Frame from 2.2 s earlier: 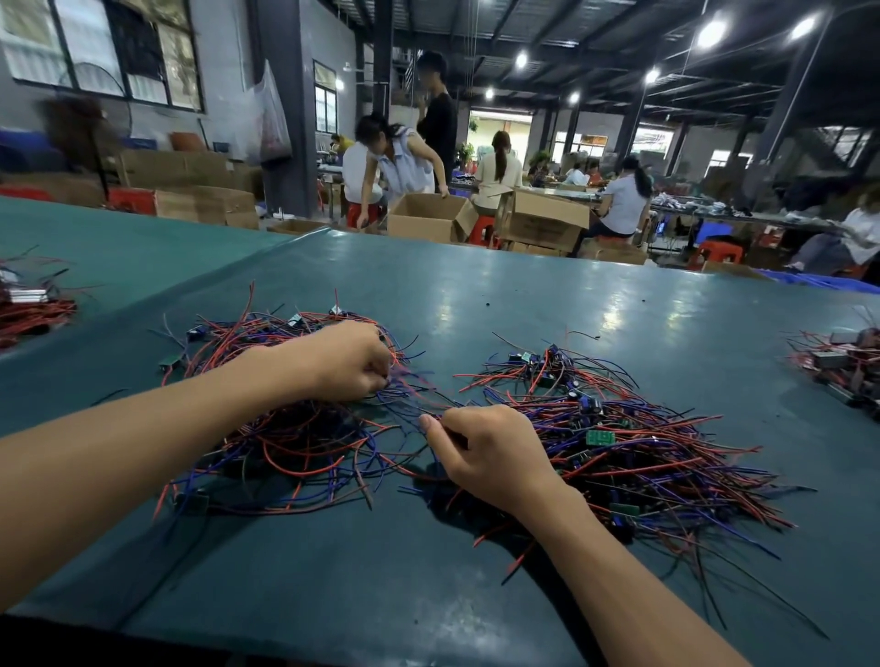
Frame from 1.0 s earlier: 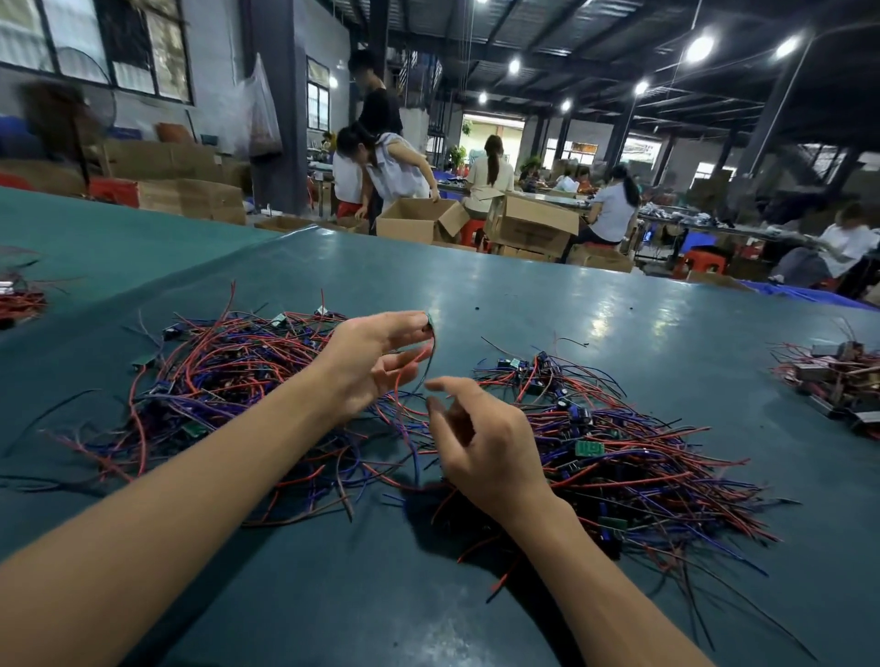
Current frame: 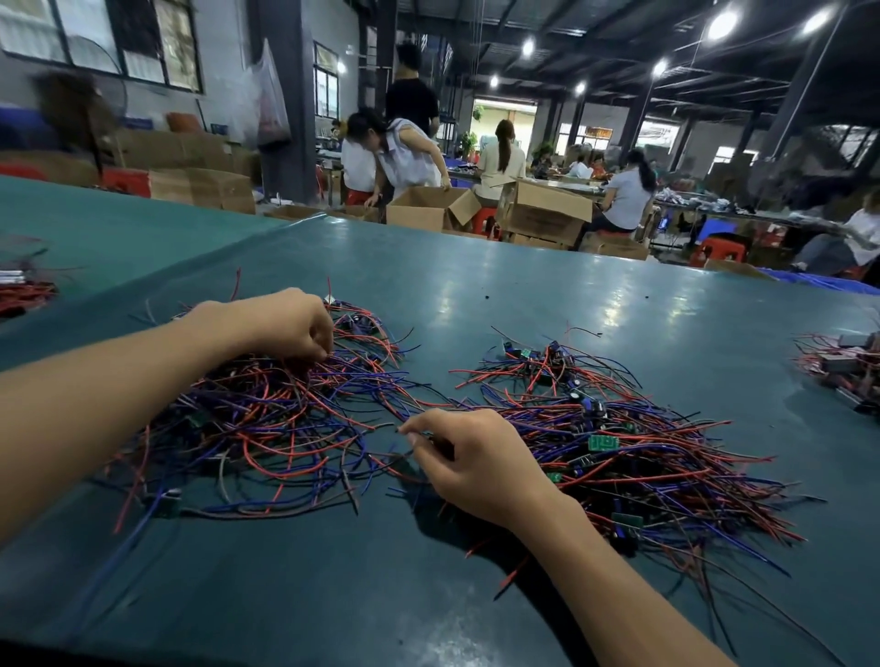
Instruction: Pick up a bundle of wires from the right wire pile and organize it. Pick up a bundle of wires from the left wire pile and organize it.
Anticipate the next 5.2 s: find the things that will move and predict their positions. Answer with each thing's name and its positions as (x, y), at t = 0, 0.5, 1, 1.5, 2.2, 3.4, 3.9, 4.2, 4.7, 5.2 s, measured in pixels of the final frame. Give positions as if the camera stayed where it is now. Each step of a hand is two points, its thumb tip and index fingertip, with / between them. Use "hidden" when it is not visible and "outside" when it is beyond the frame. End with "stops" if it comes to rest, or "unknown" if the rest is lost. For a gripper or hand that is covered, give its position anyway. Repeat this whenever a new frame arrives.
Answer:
small circuit board with red, blue and black wires: hidden (360, 325) (395, 410) (476, 361) (434, 364) (438, 412) (430, 422) (454, 399) (464, 385) (448, 366)
left hand: (325, 355)/(329, 351) (386, 309)/(389, 307) (502, 313)/(495, 311) (447, 306)/(436, 332) (430, 339)/(448, 342) (438, 349)/(447, 361) (401, 339)/(405, 349) (414, 316)/(439, 349) (470, 381)/(476, 393) (450, 353)/(464, 366)
right hand: (414, 434)/(405, 426) (415, 433)/(404, 426) (400, 412)/(409, 379) (461, 361)/(470, 353) (451, 401)/(431, 381) (439, 392)/(429, 417) (426, 415)/(416, 437) (455, 385)/(440, 403) (480, 351)/(454, 365) (443, 381)/(428, 397)

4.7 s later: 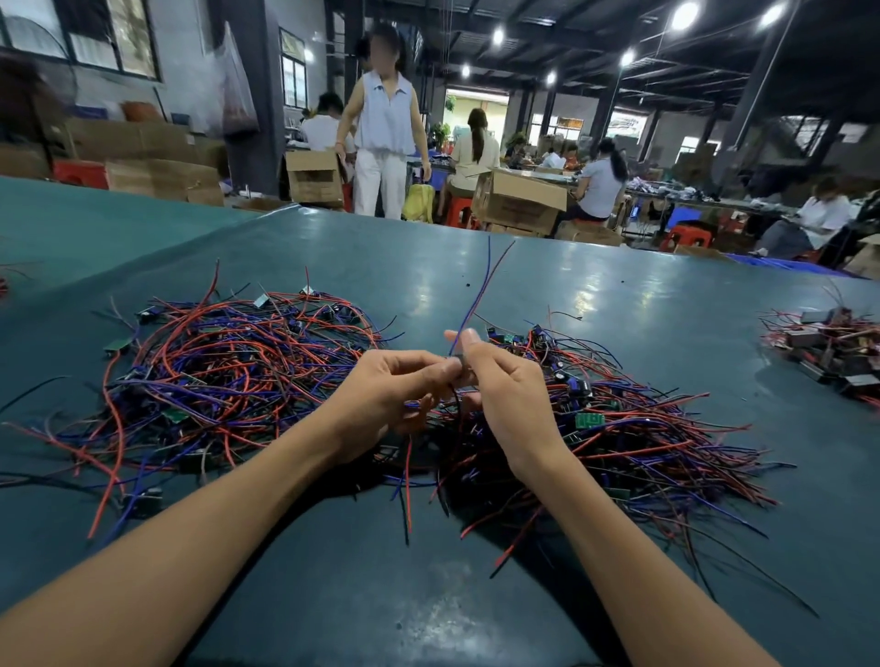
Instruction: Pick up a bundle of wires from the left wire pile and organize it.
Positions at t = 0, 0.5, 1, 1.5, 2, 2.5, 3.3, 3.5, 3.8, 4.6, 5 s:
small circuit board with red, blue and black wires: (451, 369) (434, 350) (439, 346) (394, 339) (378, 325) (406, 333) (439, 355) (447, 353) (453, 350) hidden hidden
left hand: (457, 364)/(463, 376) (437, 336)/(450, 350) (440, 343)/(455, 359) (401, 327)/(408, 342) (380, 313)/(392, 327) (404, 319)/(419, 336) (436, 352)/(450, 322) (444, 366)/(450, 297) (446, 362)/(451, 318) (413, 343)/(434, 315) (349, 321)/(345, 307)
right hand: (466, 334)/(440, 349) (430, 366)/(414, 383) (434, 358)/(420, 387) (398, 397)/(402, 434) (405, 391)/(399, 427) (410, 391)/(400, 424) (437, 342)/(419, 361) (442, 342)/(423, 355) (450, 324)/(442, 348) (538, 331)/(548, 333) (526, 331)/(548, 329)

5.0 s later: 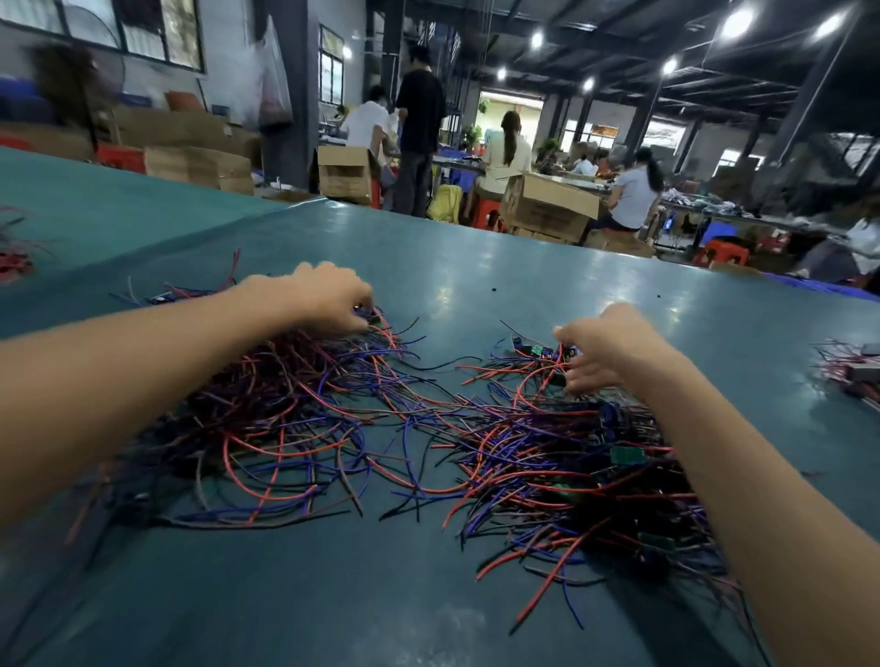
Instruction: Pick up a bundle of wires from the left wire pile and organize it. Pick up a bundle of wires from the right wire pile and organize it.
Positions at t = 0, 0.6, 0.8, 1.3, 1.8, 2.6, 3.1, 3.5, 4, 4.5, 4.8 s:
small circuit board with red, blue and black wires: hidden hidden (332, 303) (345, 268) (399, 385) (377, 338) (454, 338) (442, 364) (415, 390) (406, 423) (465, 376)
left hand: (369, 321)/(366, 306) (339, 317)/(333, 313) (353, 274)/(351, 271) (397, 173)/(392, 167) (439, 303)/(450, 295) (374, 271)/(382, 247) (457, 283)/(458, 284) (446, 346)/(463, 357) (413, 329)/(421, 350) (395, 308)/(398, 319) (401, 293)/(400, 311)
right hand: (559, 345)/(582, 344) (381, 409)/(393, 424) (386, 414)/(396, 427) (393, 383)/(406, 367) (407, 384)/(396, 384) (412, 406)/(460, 327) (436, 343)/(420, 346) (421, 378)/(425, 380) (405, 386)/(414, 426) (391, 421)/(414, 456) (454, 362)/(440, 399)

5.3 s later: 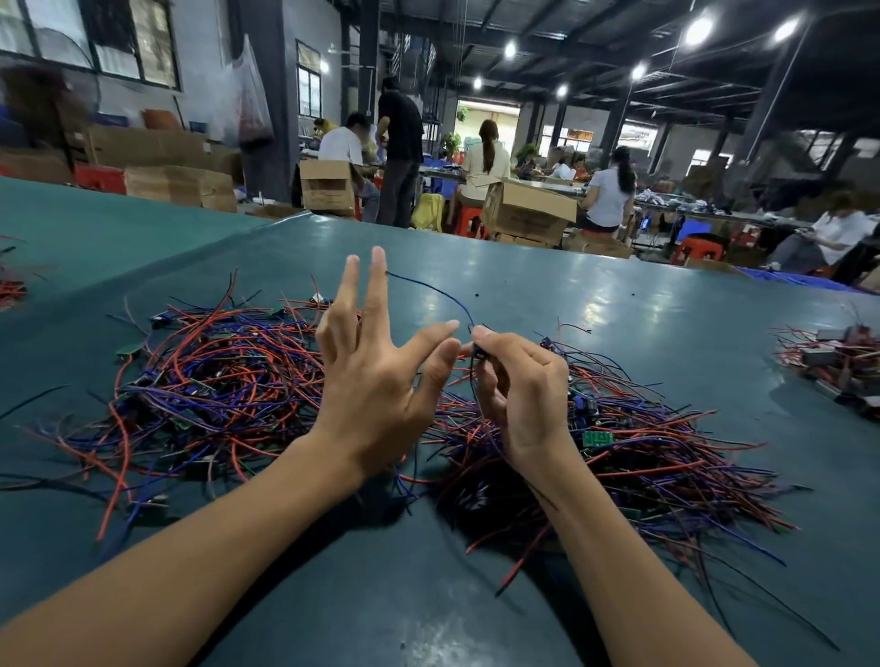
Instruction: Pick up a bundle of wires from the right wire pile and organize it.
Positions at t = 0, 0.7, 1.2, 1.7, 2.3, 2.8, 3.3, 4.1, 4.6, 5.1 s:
small circuit board with red, blue and black wires: (478, 349) (478, 342) (470, 347) (472, 346) (498, 340) (510, 340) (473, 345) (437, 362) (434, 356) (450, 324)
left hand: (445, 339)/(449, 331) (462, 362)/(450, 349) (452, 349)/(481, 380) (465, 354)/(477, 382) (485, 409)/(507, 423) (469, 516)/(496, 552) (439, 331)/(463, 347) (432, 347)/(438, 350) (412, 324)/(424, 328) (383, 305)/(391, 309)
right hand: (473, 333)/(467, 359) (484, 324)/(463, 345) (473, 329)/(456, 352) (478, 327)/(462, 351) (501, 327)/(485, 348) (515, 316)/(496, 340) (463, 342)/(452, 352) (431, 372)/(435, 370) (434, 377)/(426, 388) (497, 346)/(498, 367)

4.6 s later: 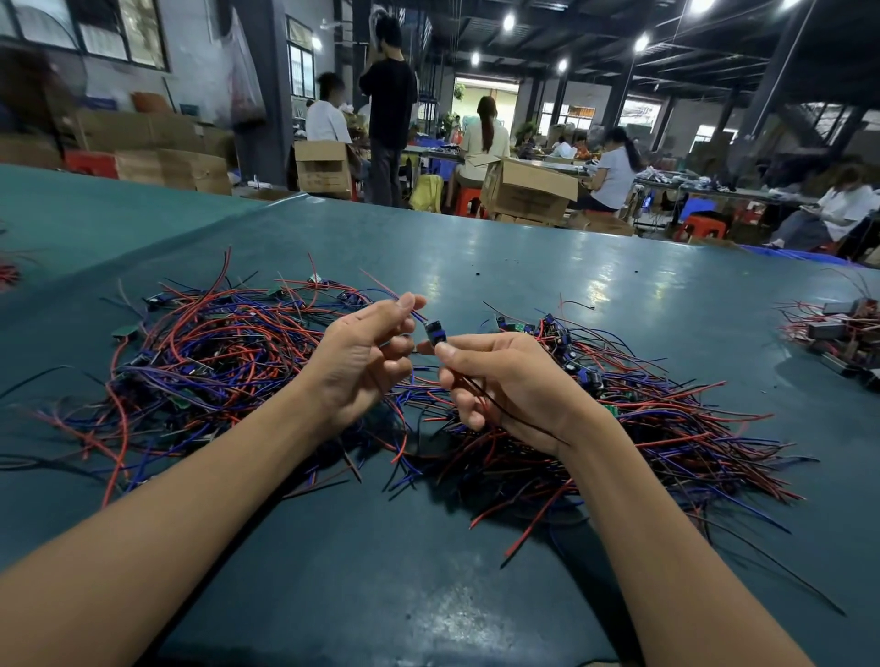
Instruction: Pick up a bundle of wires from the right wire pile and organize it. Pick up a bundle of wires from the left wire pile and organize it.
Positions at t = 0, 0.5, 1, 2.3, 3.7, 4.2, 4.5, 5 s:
small circuit board with red, blue and black wires: (436, 331) (452, 299) (592, 374) hidden hidden hidden hidden hidden
small circuit board with red, blue and black wires: (377, 376) (377, 376) (377, 376) (410, 350) (454, 306) (477, 305) (496, 317) (496, 323)
left hand: (412, 299)/(425, 303) (382, 281)/(391, 285) (493, 395)/(494, 392) (413, 353)/(411, 349) (450, 300)/(465, 298) (483, 328)/(494, 298) (497, 328)/(509, 329) (495, 316)/(515, 331)
right hand: (436, 353)/(428, 364) (500, 320)/(502, 341) (672, 376)/(665, 369) (471, 347)/(448, 355) (490, 328)/(480, 335) (472, 278)/(481, 287) (472, 285)/(488, 297) (479, 309)/(486, 320)

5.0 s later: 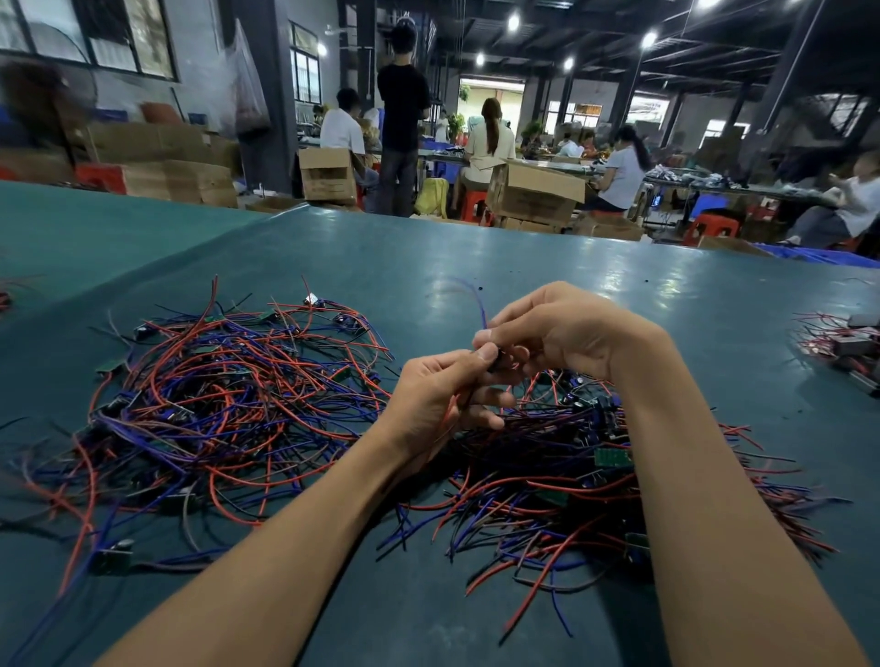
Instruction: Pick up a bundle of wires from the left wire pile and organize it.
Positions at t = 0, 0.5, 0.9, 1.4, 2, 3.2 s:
small circuit board with red, blue and black wires: (495, 358) (509, 376) (485, 355) (420, 313) (426, 327) (429, 324)
left hand: (493, 351)/(516, 365) (509, 377)/(524, 399) (487, 353)/(510, 370) (417, 304)/(445, 304) (424, 319)/(441, 321) (446, 351)/(481, 324)
right hand: (477, 341)/(485, 351) (518, 296)/(530, 305) (577, 244)/(577, 262) (424, 342)/(422, 348) (427, 355)/(435, 381) (474, 324)/(474, 346)

